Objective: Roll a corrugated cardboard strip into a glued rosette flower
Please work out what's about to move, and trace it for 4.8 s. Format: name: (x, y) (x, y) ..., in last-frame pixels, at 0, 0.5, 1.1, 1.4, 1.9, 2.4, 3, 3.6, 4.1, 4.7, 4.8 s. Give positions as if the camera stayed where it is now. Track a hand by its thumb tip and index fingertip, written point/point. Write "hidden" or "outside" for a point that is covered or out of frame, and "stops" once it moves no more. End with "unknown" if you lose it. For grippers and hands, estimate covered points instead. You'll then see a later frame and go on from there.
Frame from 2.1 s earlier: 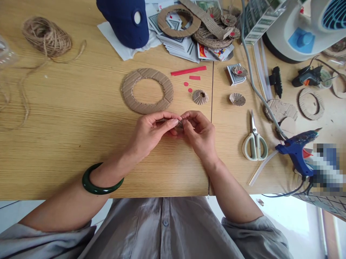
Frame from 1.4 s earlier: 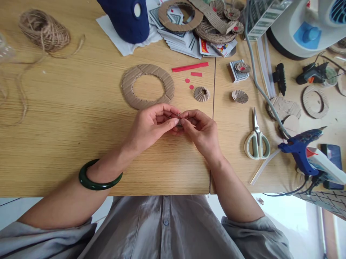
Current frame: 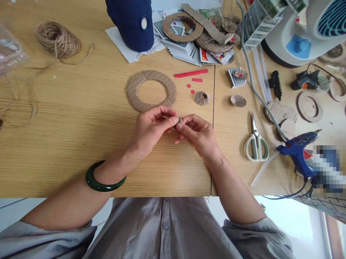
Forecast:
left hand: (179, 118)/(176, 117) (179, 118)/(176, 117) (179, 119)/(177, 118) (179, 118)/(178, 117) (182, 121)/(182, 109) (185, 123)/(183, 116) (182, 118)/(181, 119) (178, 113)/(175, 112) (177, 112)/(175, 112) (180, 118)/(181, 119) (179, 118)/(180, 119)
right hand: (177, 125)/(181, 126) (175, 125)/(178, 127) (173, 126)/(178, 130) (178, 122)/(177, 130) (181, 118)/(179, 126) (182, 116)/(185, 125) (181, 118)/(181, 124) (181, 121)/(185, 115) (185, 117)/(186, 118) (183, 118)/(183, 121) (182, 118)/(183, 121)

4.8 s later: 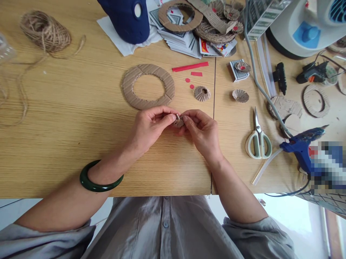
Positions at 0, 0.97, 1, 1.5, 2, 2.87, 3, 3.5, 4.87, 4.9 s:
small corrugated cardboard strip: (179, 121) (181, 119) (181, 118) (178, 117) (186, 120) (188, 123) (188, 123) (190, 123) (181, 113) (180, 113)
blue hot glue gun: (301, 143) (301, 143) (301, 143) (301, 143) (301, 143) (299, 143) (298, 144) outside (219, 128) (219, 128)
left hand: (177, 115)/(179, 115) (179, 121)/(183, 121) (180, 120)/(183, 121) (177, 114)/(178, 114) (185, 122)/(182, 120) (192, 132)/(190, 128) (189, 130)/(189, 127) (192, 131)/(191, 123) (180, 111)/(181, 99) (180, 110)/(182, 99)
right hand: (181, 114)/(182, 117) (179, 121)/(181, 125) (179, 120)/(182, 125) (182, 115)/(180, 122) (299, 132)/(288, 124) (301, 156)/(310, 150) (298, 155)/(306, 149) (323, 152)/(309, 156) (206, 133)/(208, 139) (206, 134)/(208, 139)

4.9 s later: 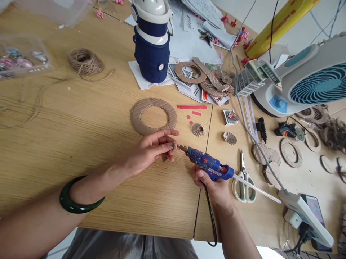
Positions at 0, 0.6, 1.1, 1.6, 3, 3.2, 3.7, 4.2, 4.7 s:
right hand: (195, 170)/(197, 174) (195, 173)/(198, 180) (192, 174)/(196, 180) stops

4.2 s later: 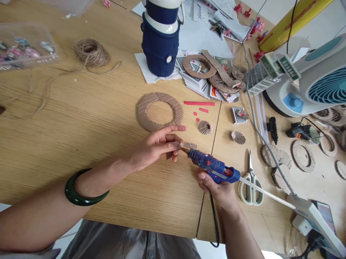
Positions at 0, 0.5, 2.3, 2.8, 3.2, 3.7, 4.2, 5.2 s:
small corrugated cardboard strip: (184, 145) (184, 145) (184, 148) (191, 157) (190, 157) (170, 146) (182, 144) (185, 151)
blue hot glue gun: (212, 166) (212, 167) (269, 166) (297, 193) (293, 189) stops
left hand: (184, 144)/(187, 131) (183, 144)/(186, 131) (182, 147)/(187, 135) (189, 162)/(191, 154) (191, 165)/(191, 150) (180, 138)/(178, 127) (181, 139)/(178, 133) (186, 148)/(188, 146)
right hand: (197, 173)/(199, 175) (196, 174)/(197, 177) (254, 166)/(252, 169) (292, 203)/(304, 198) (303, 203)/(302, 197) (168, 158)/(175, 145) (182, 150)/(185, 149) (189, 150)/(187, 150)

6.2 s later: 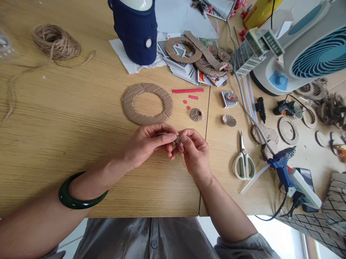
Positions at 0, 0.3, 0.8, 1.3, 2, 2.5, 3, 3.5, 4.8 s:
left hand: (179, 136)/(178, 136) (179, 136)/(178, 136) (178, 135)/(178, 135) (178, 134)/(176, 133) (176, 132)/(178, 135) (178, 134)/(177, 134) (176, 134)/(174, 130) (174, 141)/(175, 127) (171, 132)/(176, 120)
right hand: (182, 135)/(180, 140) (181, 134)/(180, 140) (179, 134)/(178, 140) (177, 135)/(176, 138) (179, 132)/(180, 136) (176, 134)/(182, 130) (175, 135)/(181, 128) (171, 138)/(177, 128) (174, 137)/(175, 137)

